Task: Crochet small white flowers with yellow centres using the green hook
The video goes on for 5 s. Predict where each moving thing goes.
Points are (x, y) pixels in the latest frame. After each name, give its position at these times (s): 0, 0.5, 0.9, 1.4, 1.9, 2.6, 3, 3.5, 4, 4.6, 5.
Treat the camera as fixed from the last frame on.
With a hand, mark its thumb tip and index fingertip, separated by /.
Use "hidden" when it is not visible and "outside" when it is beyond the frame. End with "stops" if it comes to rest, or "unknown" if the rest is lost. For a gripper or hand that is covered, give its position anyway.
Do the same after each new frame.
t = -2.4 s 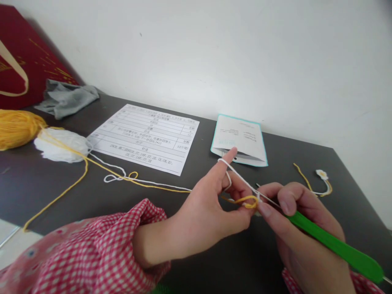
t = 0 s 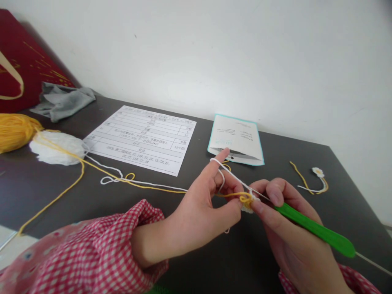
green crochet hook: (314, 228) (315, 237) (316, 238) (315, 239) (315, 236) (314, 240) (313, 225) (314, 221) (316, 223) (315, 221) (307, 214)
white and yellow crochet flower with working yarn: (247, 203) (247, 202) (247, 205) (249, 207) (252, 205) (252, 212) (254, 213) (254, 208) (253, 208) (252, 208) (251, 205)
left hand: (248, 204)/(230, 149) (247, 202)/(232, 144) (256, 202)/(225, 148) (259, 203)/(228, 150) (250, 215)/(233, 146) (247, 221)/(238, 148) (254, 219)/(242, 150) (258, 206)/(232, 146) (262, 205)/(230, 157) (260, 205)/(245, 172) (265, 197)/(234, 160)
right hand: (251, 201)/(274, 207) (247, 201)/(272, 212) (247, 203)/(273, 213) (252, 207)/(281, 221) (256, 207)/(281, 218) (256, 209)/(279, 220) (255, 206)/(277, 210) (260, 203)/(281, 207) (259, 202)/(280, 207) (257, 202)/(280, 208) (255, 194)/(273, 199)

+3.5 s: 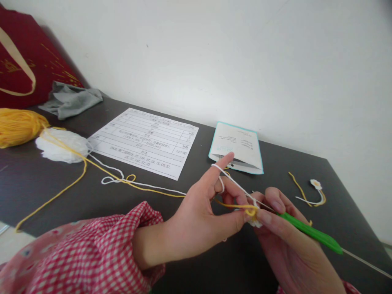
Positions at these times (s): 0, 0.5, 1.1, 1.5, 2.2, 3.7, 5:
green crochet hook: (311, 232) (313, 234) (312, 232) (304, 225) (307, 230) (305, 234) (303, 236)
white and yellow crochet flower with working yarn: (254, 216) (252, 216) (251, 216) (250, 213) (247, 210) (243, 211) (242, 213)
left hand: (257, 214)/(233, 154) (261, 214)/(230, 164) (259, 213)/(245, 180) (264, 206)/(234, 168) (243, 204)/(218, 152) (233, 209)/(221, 153) (234, 214)/(238, 158)
right hand: (259, 211)/(279, 217) (258, 210)/(278, 216) (257, 210)/(278, 218) (255, 203)/(272, 209) (251, 201)/(269, 210) (240, 203)/(262, 210) (239, 205)/(262, 213)

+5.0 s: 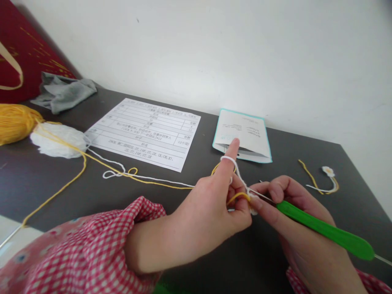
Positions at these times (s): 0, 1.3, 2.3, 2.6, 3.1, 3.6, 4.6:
green crochet hook: (323, 229) (335, 245) (336, 239) (331, 231) (324, 223) (320, 219) (338, 230)
white and yellow crochet flower with working yarn: (252, 204) (257, 207) (258, 200) (259, 203) (260, 205) (261, 206) (262, 210)
left hand: (242, 205)/(246, 146) (258, 213)/(237, 155) (262, 209)/(232, 148) (262, 209)/(228, 149) (262, 212)/(233, 149) (265, 216)/(238, 149) (261, 208)/(244, 163)
right hand: (248, 196)/(274, 204) (255, 205)/(280, 211) (260, 199)/(284, 209) (263, 203)/(287, 210) (265, 201)/(284, 205) (265, 202)/(281, 204) (270, 196)/(287, 209)

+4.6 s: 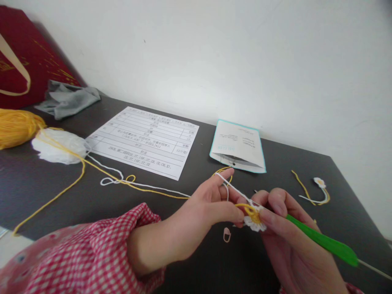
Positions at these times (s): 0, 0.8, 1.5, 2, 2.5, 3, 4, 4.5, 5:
green crochet hook: (322, 240) (325, 241) (322, 241) (323, 247) (313, 248) (314, 248) (311, 241) (303, 232) (303, 237)
white and yellow crochet flower with working yarn: (255, 220) (257, 219) (254, 220) (257, 216) (255, 216) (254, 220) (261, 226) (263, 221) (257, 219)
left hand: (254, 218)/(239, 173) (253, 195)/(235, 163) (235, 181)/(221, 154) (274, 233)/(240, 165) (255, 221)/(238, 164) (268, 217)/(238, 168) (261, 230)/(243, 169) (266, 236)/(244, 165) (256, 233)/(237, 162)
right hand: (261, 207)/(278, 220) (261, 207)/(280, 219) (259, 208)/(280, 220) (260, 211)/(281, 223) (257, 215)/(279, 224) (257, 214)/(278, 223) (263, 216)/(282, 224) (266, 217)/(279, 219) (254, 216)/(274, 221)

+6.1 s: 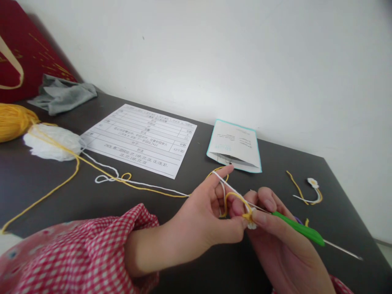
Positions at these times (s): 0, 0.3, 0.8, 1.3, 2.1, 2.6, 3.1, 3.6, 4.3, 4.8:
green crochet hook: (299, 228) (300, 227) (303, 229) (313, 244) (304, 240) (301, 236) (301, 234) (300, 236) (306, 235) (301, 235)
white and yellow crochet flower with working yarn: (250, 220) (251, 220) (250, 217) (247, 215) (244, 219) (242, 217) (243, 216) (241, 219) (245, 212) (243, 212)
left hand: (254, 230)/(236, 168) (258, 224)/(239, 173) (259, 229)/(239, 170) (254, 220)/(233, 166) (257, 209)/(234, 169) (254, 199)/(234, 167) (235, 185)/(230, 167) (222, 173)/(223, 153) (229, 179)/(228, 153) (258, 200)/(234, 159)
right hand: (253, 210)/(269, 213) (255, 209)/(271, 213) (253, 208)/(272, 214) (250, 211)/(274, 221) (250, 211)/(269, 219) (248, 209)/(268, 216) (248, 210)/(267, 215) (247, 213)/(266, 218) (253, 212)/(273, 216) (249, 209)/(269, 215)

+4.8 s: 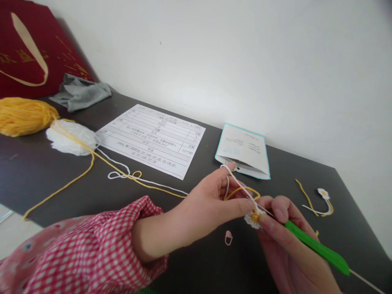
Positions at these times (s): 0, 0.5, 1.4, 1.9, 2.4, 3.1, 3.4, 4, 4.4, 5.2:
green crochet hook: (316, 246) (315, 247) (329, 263) (329, 265) (323, 260) (315, 245) (315, 244) (314, 243) (315, 244) (346, 257)
white and yellow crochet flower with working yarn: (254, 218) (252, 220) (255, 214) (258, 215) (254, 220) (255, 224) (255, 224) (254, 223) (252, 222) (261, 227)
left hand: (272, 207)/(245, 164) (278, 215)/(248, 171) (267, 199)/(248, 172) (270, 217)/(242, 167) (273, 220)/(248, 175) (277, 220)/(252, 180) (275, 219)/(249, 178) (276, 217)/(249, 180) (272, 216)/(251, 184) (277, 232)/(245, 176)
right hand: (261, 216)/(281, 224) (258, 214)/(278, 223) (263, 215)/(286, 227) (261, 215)/(285, 228) (258, 217)/(279, 229) (260, 219)/(280, 229) (261, 218)/(282, 226) (260, 216)/(278, 224) (261, 218)/(281, 226) (312, 209)/(293, 229)

